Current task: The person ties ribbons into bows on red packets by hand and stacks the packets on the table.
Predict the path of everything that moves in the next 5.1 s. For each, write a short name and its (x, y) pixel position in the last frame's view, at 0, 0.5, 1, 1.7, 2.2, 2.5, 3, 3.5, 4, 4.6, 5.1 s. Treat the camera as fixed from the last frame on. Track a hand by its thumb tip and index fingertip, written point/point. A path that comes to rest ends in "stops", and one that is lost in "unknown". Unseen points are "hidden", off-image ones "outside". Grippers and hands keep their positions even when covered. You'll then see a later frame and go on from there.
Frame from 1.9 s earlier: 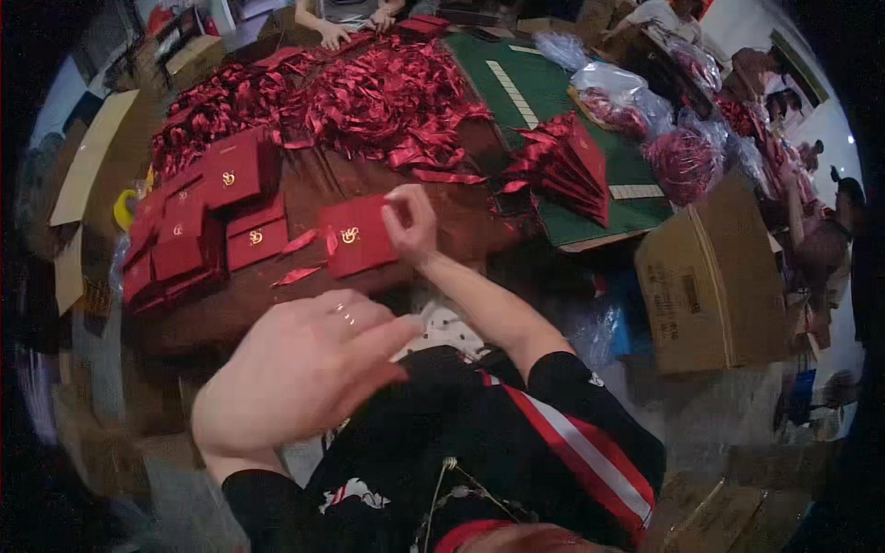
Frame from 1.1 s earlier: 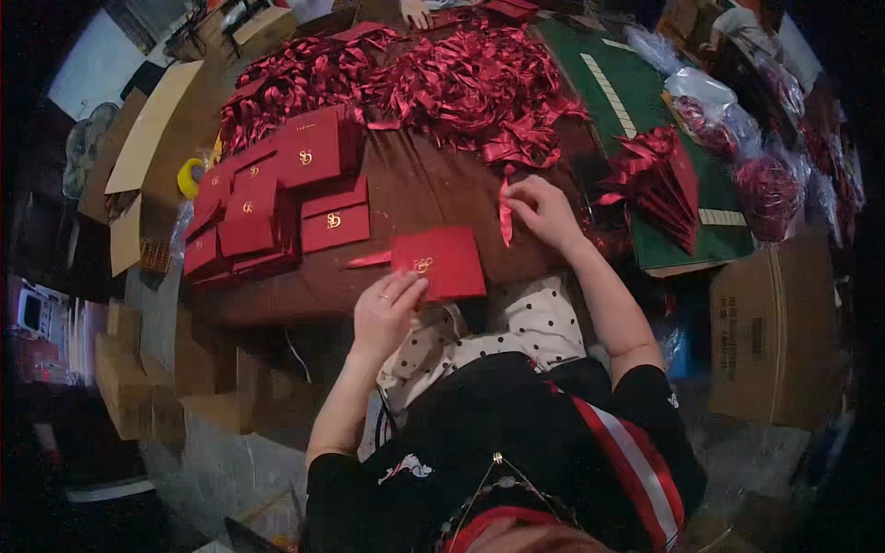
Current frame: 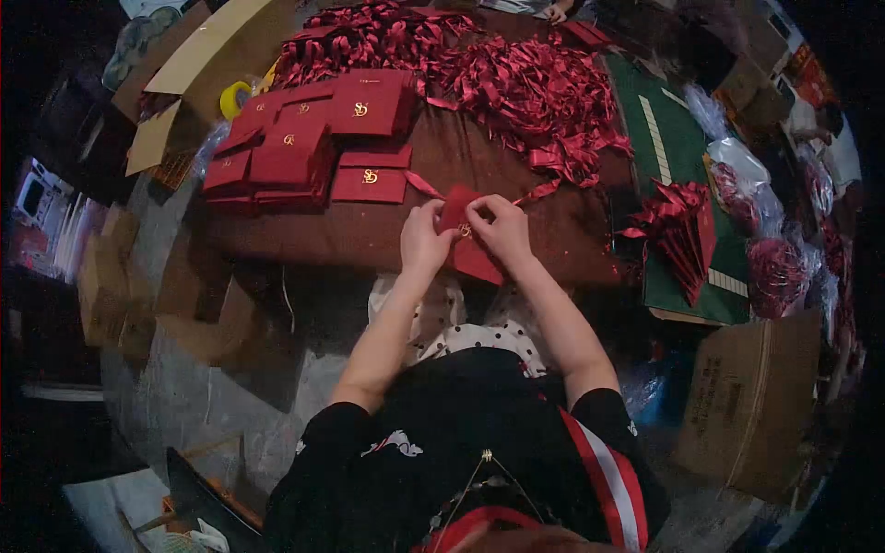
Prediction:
red packet with gold logo: (472, 235) (468, 236) (472, 237) (481, 241) (492, 239) (490, 239) (492, 236) (492, 236) (485, 236) (484, 219) (482, 217)
red satin ribbon: (530, 196) (523, 191) (520, 194) (483, 209) (465, 195) (465, 195) (490, 202) (490, 201) (474, 198) (464, 205) (457, 207)
left hand: (456, 233)/(438, 206) (456, 235)/(440, 200) (455, 236)/(443, 198) (451, 210)/(450, 209) (475, 266)/(473, 241) (475, 273)/(472, 251) (467, 262)/(457, 233) (468, 260)/(444, 229) (468, 259)/(447, 229) (457, 258)/(441, 231) (456, 260)/(447, 236)
right hand: (470, 211)/(475, 206) (463, 208)/(469, 205) (458, 211)/(463, 209) (482, 246)/(495, 235) (497, 229)/(504, 219) (512, 187)/(517, 175) (560, 183)/(552, 176) (549, 195)/(540, 186) (507, 221)/(503, 204) (463, 247)/(464, 238) (459, 246)/(462, 239)

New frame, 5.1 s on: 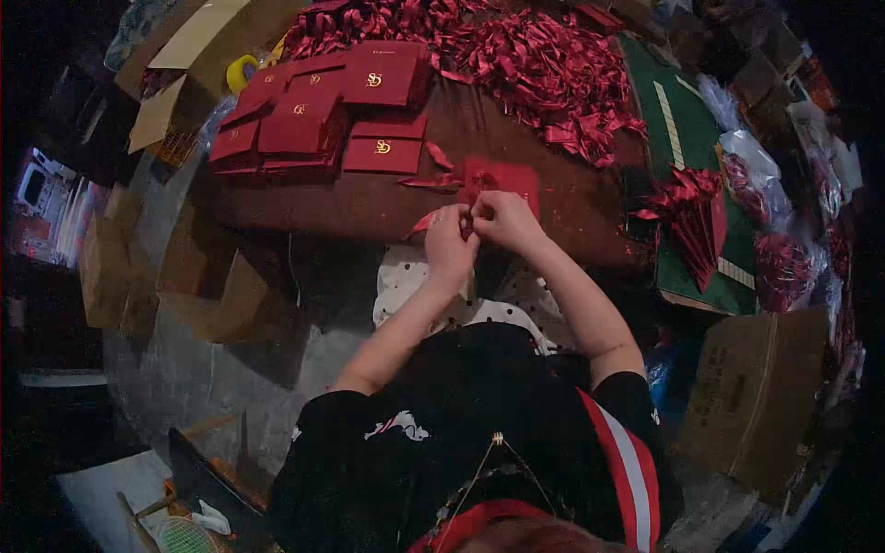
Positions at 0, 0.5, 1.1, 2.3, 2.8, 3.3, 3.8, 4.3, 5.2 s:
red packet with gold logo: (501, 191) (503, 190) (521, 197) (682, 187) (721, 213) (720, 220) stops
red packet with gold logo: (382, 153) (382, 153) (382, 153) (382, 153) (382, 153) (382, 153) (387, 160) (454, 204) (464, 195)
red satin ribbon: (476, 180) (479, 174) (486, 175) (651, 152) hidden hidden hidden hidden hidden
red satin ribbon: hidden hidden hidden hidden hidden hidden hidden (570, 138) (554, 220)
left hand: (473, 234)/(464, 210) (468, 226)/(465, 203) (464, 225)/(466, 208) (398, 210)/(395, 195) (400, 210)/(399, 197) (403, 205)/(396, 189) (406, 182)/(396, 163) (438, 227)/(421, 223) (452, 197)/(423, 176)
right hand: (477, 220)/(480, 213) (479, 221)/(477, 208) (480, 212)/(484, 201) (679, 226)/(679, 211) (714, 227)/(727, 220) (633, 182)/(635, 170) (546, 151)/(549, 146) (549, 151)/(553, 146) (551, 178)/(559, 177)

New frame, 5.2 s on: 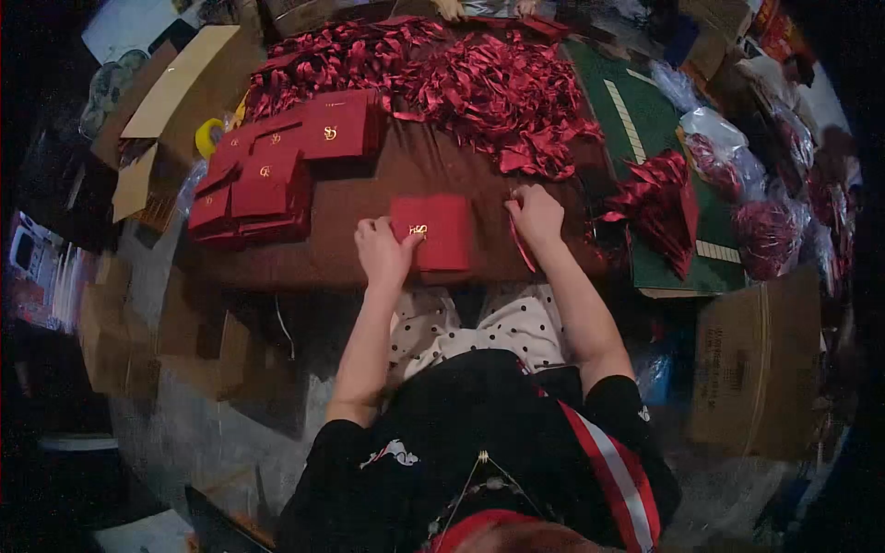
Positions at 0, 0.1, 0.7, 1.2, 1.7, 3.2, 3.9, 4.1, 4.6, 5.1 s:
red packet with gold logo: (430, 232) (430, 233) (434, 234) (446, 244) (450, 251) (456, 234) stops
red satin ribbon: (520, 242) (527, 250) (522, 233) (521, 235) (525, 232) (465, 201) (431, 206) (431, 209) stops
left hand: (416, 236)/(386, 221) (416, 236)/(386, 217) (429, 237)/(405, 212) (429, 244)/(411, 216) (414, 239)/(418, 217) (435, 250)/(409, 234) (429, 252)/(408, 243) (423, 257)/(409, 243) (421, 253)/(410, 240) (410, 259)/(413, 242)
right hand: (511, 201)/(519, 198) (509, 202)/(514, 194) (433, 221)/(433, 210) (430, 228)/(428, 216) (434, 221)/(434, 212) (524, 200)/(526, 195) (449, 221)/(444, 209) (438, 240)/(433, 226) (428, 248)/(429, 242) (428, 249)/(430, 232)

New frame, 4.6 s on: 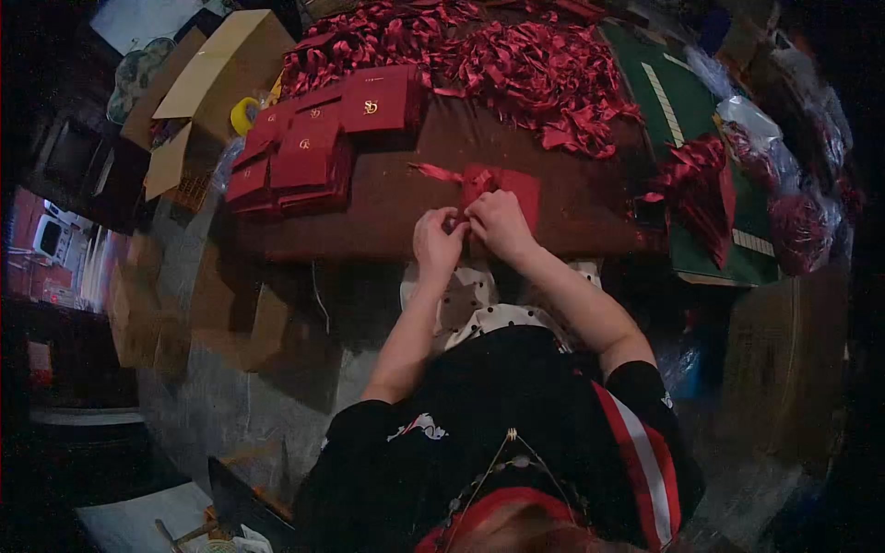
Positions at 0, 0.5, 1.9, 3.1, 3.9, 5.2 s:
red packet with gold logo: (499, 202) (499, 206) (501, 220) (493, 220) (498, 222) (481, 208)
red satin ribbon: (473, 182) (470, 186) (457, 216) hidden hidden (426, 211)
red satin ribbon: hidden hidden (557, 136) (535, 286) (487, 241) (456, 176)
left hand: (463, 226)/(452, 212) (452, 231)/(455, 214) (456, 265)/(470, 242) (471, 218)/(451, 195) (475, 218)/(465, 194) (397, 196)/(382, 177)
right hand: (471, 221)/(471, 215) (470, 221)/(473, 204) (569, 159)/(558, 146) (491, 206)/(494, 199) (481, 201)/(485, 195) (487, 190)/(488, 169)

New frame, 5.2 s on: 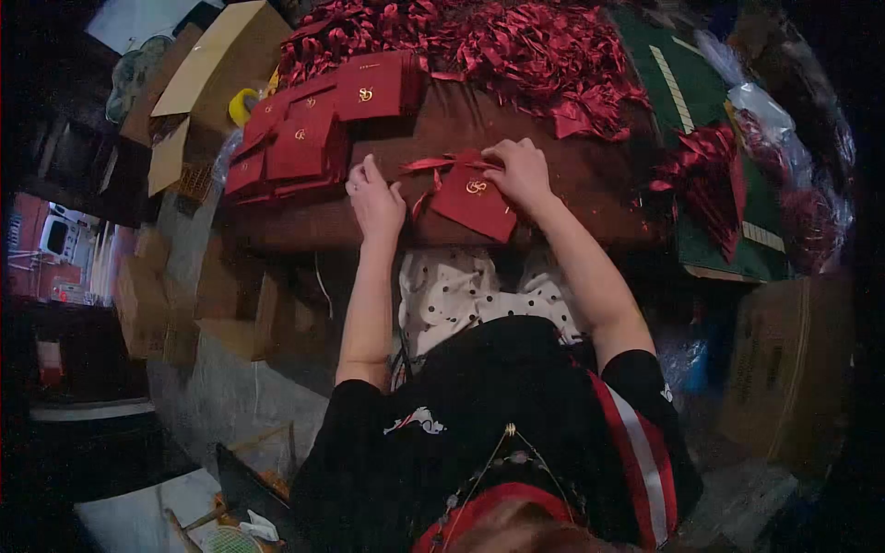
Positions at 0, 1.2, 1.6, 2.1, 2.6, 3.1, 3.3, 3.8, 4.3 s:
red packet with gold logo: (478, 195) (476, 180) (482, 181) (485, 182) (494, 185) (504, 184) (526, 182) (764, 200) hidden
red packet with gold logo: hidden hidden hidden hidden hidden hidden hidden (527, 178) (737, 167)
red satin ribbon: (423, 198) (415, 174) (417, 175) (423, 179) (428, 184) (434, 190) hidden hidden hidden
red satin ribbon: (454, 162) (460, 157) (461, 159) (445, 169) (461, 169) (444, 173) (473, 174) hidden hidden
left hand: (392, 183)/(377, 164) (460, 200)/(433, 188) (453, 202)/(434, 186) (450, 208)/(448, 190) (455, 200)/(455, 193) (375, 200)/(356, 174) (466, 184)/(439, 172) (497, 160)/(492, 163) (732, 142)/(714, 132)
right hand: (485, 176)/(487, 154) (461, 187)/(462, 181) (457, 190)/(456, 184) (456, 196)/(458, 184) (470, 206)/(475, 186) (481, 188)/(488, 168) (503, 187)/(509, 177) (733, 236)/(738, 235) (753, 220)/(744, 232)

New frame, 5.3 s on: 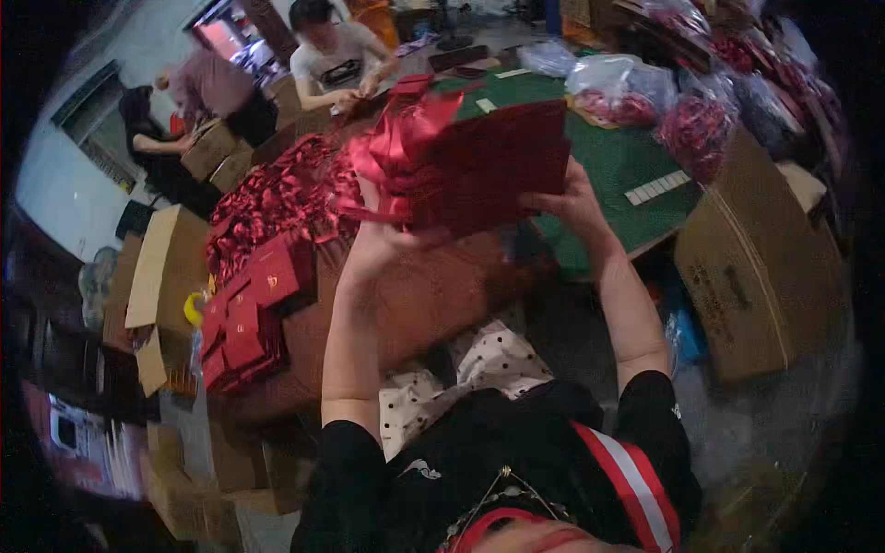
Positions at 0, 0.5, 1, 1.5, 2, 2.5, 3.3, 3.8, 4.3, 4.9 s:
stack of ribboned red packets: (467, 166) (382, 286) (386, 267) (396, 307) (397, 287) (397, 287) (395, 278) (389, 288) (380, 288) (393, 283)
left hand: (428, 218)/(387, 172) (372, 330)/(376, 302) (280, 364)/(257, 355) (373, 304)/(315, 266) (392, 313)/(367, 289) (385, 314)/(353, 297) (390, 308)/(350, 282) (382, 303)/(350, 285) (377, 301)/(337, 288) (385, 299)/(360, 283)
right hand: (521, 200)/(521, 147) (405, 312)/(392, 265) (405, 272)/(391, 228) (348, 294)/(325, 280) (367, 276)/(361, 250) (388, 219)/(383, 205) (376, 244)/(375, 218) (383, 232)/(367, 234) (379, 257)/(374, 236) (392, 225)/(375, 227)

